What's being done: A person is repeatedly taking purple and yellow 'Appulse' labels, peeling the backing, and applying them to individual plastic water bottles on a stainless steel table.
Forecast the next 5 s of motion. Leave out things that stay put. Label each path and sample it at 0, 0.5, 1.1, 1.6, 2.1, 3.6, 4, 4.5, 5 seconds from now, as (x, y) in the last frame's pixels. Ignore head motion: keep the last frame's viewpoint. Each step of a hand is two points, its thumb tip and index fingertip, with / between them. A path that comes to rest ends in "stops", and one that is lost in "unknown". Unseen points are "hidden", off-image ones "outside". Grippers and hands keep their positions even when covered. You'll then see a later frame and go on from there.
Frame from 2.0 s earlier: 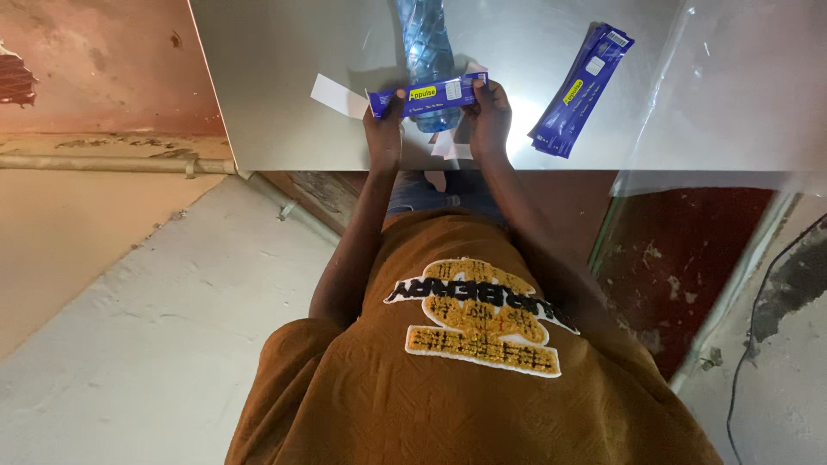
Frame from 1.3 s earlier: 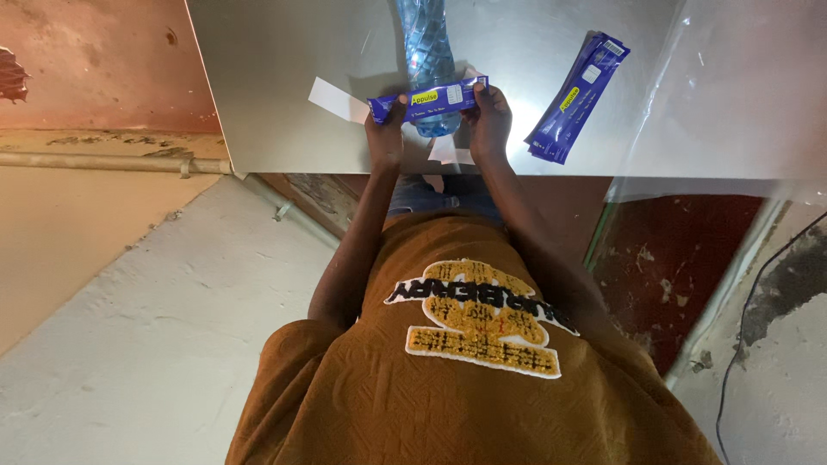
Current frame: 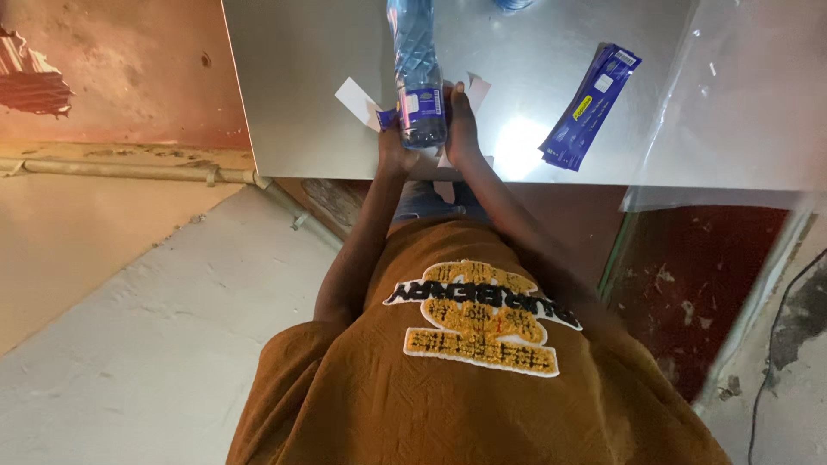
clear blue water bottle: (416, 67) (422, 72) (450, 122) (515, 170) (533, 168) outside outside stops
purple and yellow label: (420, 105) (416, 116) (433, 151) (484, 189) (464, 198) hidden hidden hidden hidden
purple and yellow label: hidden hidden hidden hidden hidden (596, 111) (619, 116) (592, 106) (529, 141)
left hand: (404, 94)/(420, 89) (398, 99)/(401, 105) (408, 113)/(418, 112) (441, 133)/(444, 125) (430, 168)/(437, 116) outside (374, 35)/(315, 3) (606, 99)/(617, 100) (552, 156)/(529, 118)
right hand: (451, 73)/(424, 77) (392, 49)/(426, 36) (477, 77)/(434, 45) (598, 124)/(510, 88) (581, 172)/(520, 89) (586, 96)/(613, 107) (628, 115)/(618, 111) (574, 118)/(560, 115) (592, 132)/(592, 118)

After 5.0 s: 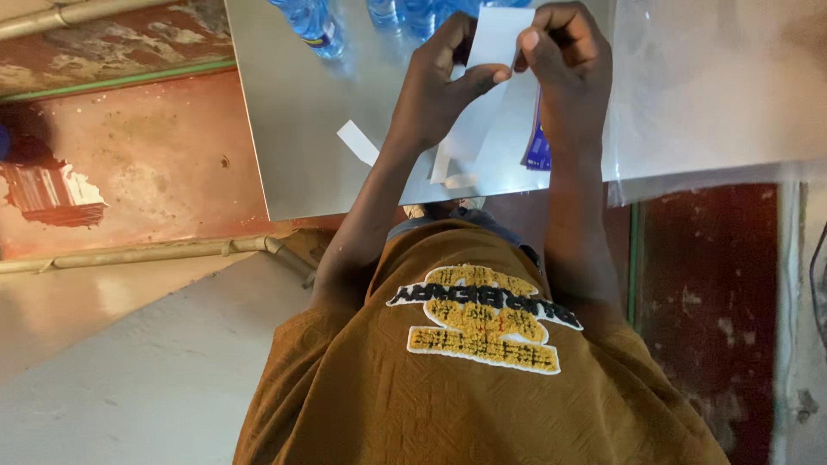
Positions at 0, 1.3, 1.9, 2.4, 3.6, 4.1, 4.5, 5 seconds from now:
clear blue water bottle: hidden hidden hidden hidden hidden hidden (466, 15) (455, 55)
purple and yellow label: (488, 71) (495, 83) (479, 64) (419, 41) (501, 54) (800, 3) (511, 56) (526, 106)
white label backing strip: hidden hidden hidden hidden (421, 52) (447, 153) (439, 172) (439, 172)
left hand: (507, 71)/(485, 57) (471, 98)/(469, 110) (479, 101)/(470, 98) (396, 44)/(392, 41) (382, 49)/(396, 53) (434, 175)/(431, 174) (481, 22)/outside (488, 51)/(444, 30)
right hand: (532, 43)/(532, 46) (513, 93)/(502, 59) (491, 97)/(509, 56) (467, 133)/(479, 120) (537, 64)/(546, 53) outside/(808, 68) (519, 146)/(519, 120) (537, 141)/(559, 115)

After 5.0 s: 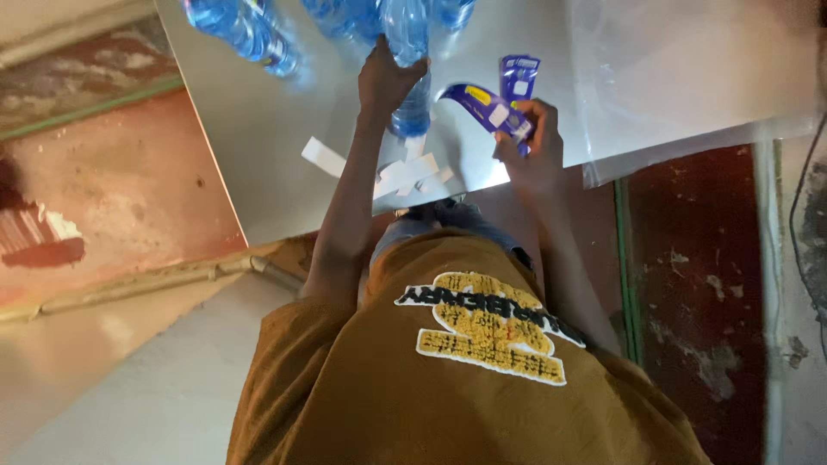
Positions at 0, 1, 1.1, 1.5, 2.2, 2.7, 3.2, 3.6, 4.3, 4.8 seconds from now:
clear blue water bottle: (408, 58) (441, 97) (441, 97) (441, 97) (441, 97) (441, 97) (428, 104) (420, 104) (442, 111) (444, 97)
purple and yellow label: (486, 106) (425, 129) (429, 129) (428, 134) (429, 135) (430, 136) (417, 141) (412, 138) (427, 147) (414, 173)
left hand: (441, 51)/(394, 33) (406, 102)/(404, 108) (410, 102)/(409, 110) (409, 107)/(411, 111) (412, 109)/(412, 111) (417, 106)/(412, 111) (398, 134)/(410, 130) (403, 140)/(410, 146) (412, 103)/(418, 112) (416, 108)/(435, 114)
right hand: (501, 141)/(520, 112) (451, 136)/(454, 125) (459, 131)/(458, 126) (464, 127)/(460, 124) (471, 127)/(462, 132) (464, 124)/(458, 135) (444, 123)/(437, 117) (440, 103)/(425, 113) (455, 83)/(445, 61) (443, 130)/(406, 70)

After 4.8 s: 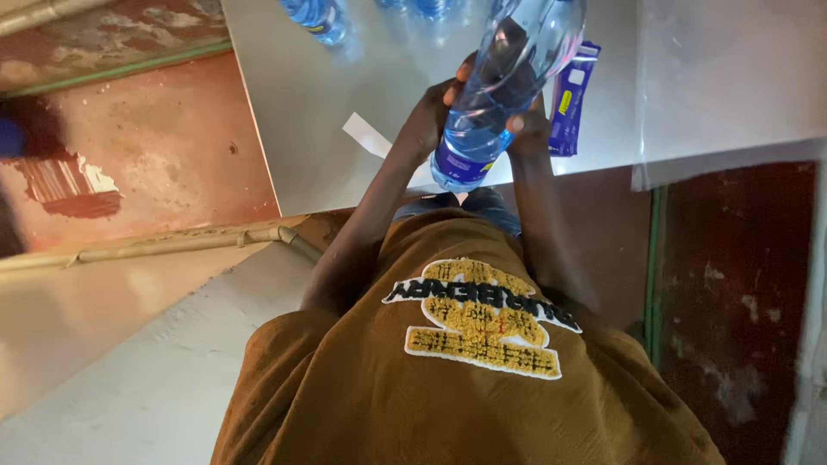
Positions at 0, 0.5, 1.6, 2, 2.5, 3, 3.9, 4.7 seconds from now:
clear blue water bottle: (507, 84) (354, 54) (310, 38) stops
purple and yellow label: hidden hidden (610, 72) (541, 80) (498, 95) (497, 72) (444, 14) (544, 51)
left hand: (470, 94)/(488, 101) (376, 97)/(320, 42) (361, 92)/(318, 67) (551, 28)/(573, 30) (499, 51)/(499, 54) (496, 57)/(497, 66) (422, 9)/(422, 10) (360, 33)/(376, 57)
right hand: (504, 119)/(472, 53) (319, 84)/(337, 6) (621, 63)/(618, 51) (534, 90)/(522, 56) (549, 55)/(552, 54) (528, 74)/(536, 38) (485, 126)/(489, 109) (630, 40)/(623, 35)

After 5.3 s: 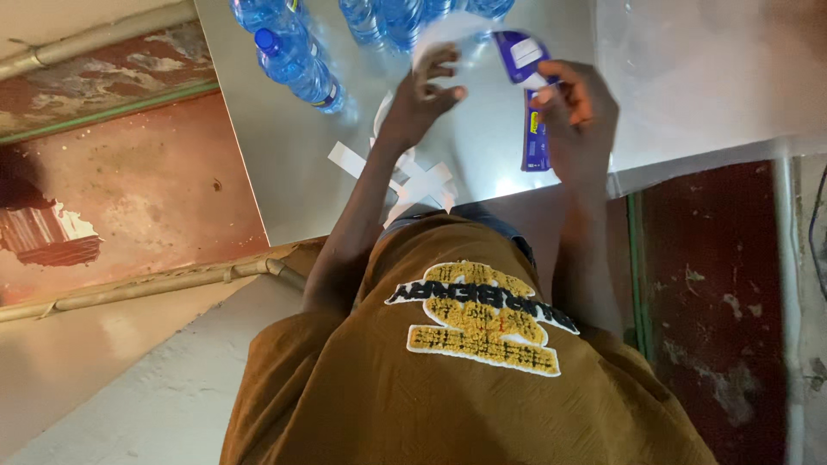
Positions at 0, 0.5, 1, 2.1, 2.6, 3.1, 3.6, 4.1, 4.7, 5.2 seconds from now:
clear blue water bottle: hidden (404, 14) (418, 39) (438, 116) (438, 116) (438, 116) (434, 114) (425, 108) (448, 103) (471, 89)
purple and yellow label: (514, 52) (531, 69) (507, 110) (440, 143) (435, 140) (436, 139) (429, 141) (420, 136) (436, 143) (447, 144)
white label backing strip: (446, 28) (474, 80) hidden hidden hidden hidden hidden hidden hidden hidden
left hand: (466, 98)/(459, 64) (461, 58)/(462, 29) (451, 38)/(408, 18) (416, 127)/(415, 132) (414, 123)/(406, 114) (415, 123)/(413, 123) (407, 134)/(406, 137) (403, 136)/(417, 130) (416, 112)/(416, 116) (454, 169)/(426, 108)
right hand: (545, 98)/(544, 77) (550, 102)/(562, 90) (550, 120)/(556, 118) (468, 130)/(471, 135) (470, 120)/(467, 127) (469, 119)/(466, 126) (457, 114)/(450, 122) (441, 113)/(424, 118) (456, 79)/(433, 69) (485, 104)/(459, 53)

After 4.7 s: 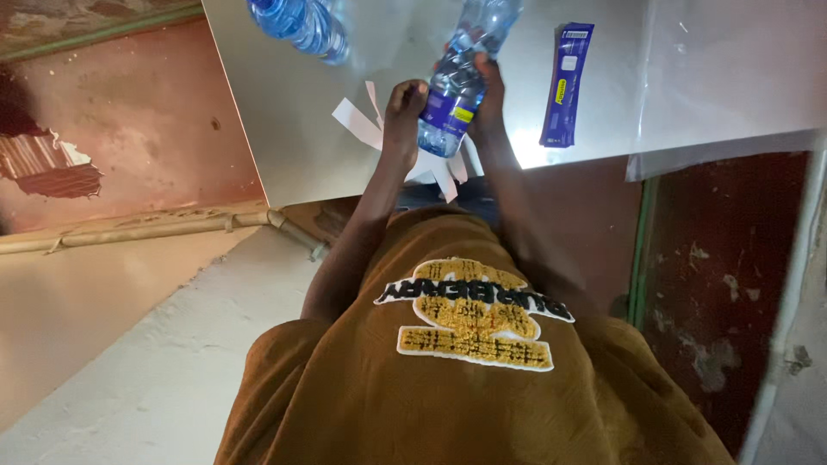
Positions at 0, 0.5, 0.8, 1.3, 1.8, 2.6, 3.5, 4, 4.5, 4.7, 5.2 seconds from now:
clear blue water bottle: (467, 71) (494, 70) (399, 75) (314, 74) (329, 68) stops
purple and yellow label: (448, 112) (461, 125) hidden hidden hidden hidden hidden hidden hidden hidden hidden
purple and yellow label: hidden hidden hidden (561, 95) (573, 89) (591, 74) (560, 80) (543, 113) (543, 115) (562, 88) (572, 88)
left hand: (429, 74)/(429, 76) (466, 157)/(440, 75) (419, 141)/(385, 79) (357, 68)/(290, 42) (351, 111)/(313, 96) (587, 51)/(578, 56) (545, 51)/(544, 27) (560, 68)/(552, 74) (550, 73)/(542, 75) (552, 58)/(546, 65) (555, 69)/(549, 75)
right hand: (478, 40)/(452, 23) (509, 85)/(485, 18) (383, 118)/(395, 43) (500, 31)/(496, 2) (588, 57)/(587, 63) (587, 85)/(579, 64) (584, 55)/(580, 62) (582, 57)/(575, 60) (580, 56)/(570, 56) (581, 68)/(568, 71) (581, 57)/(567, 55)

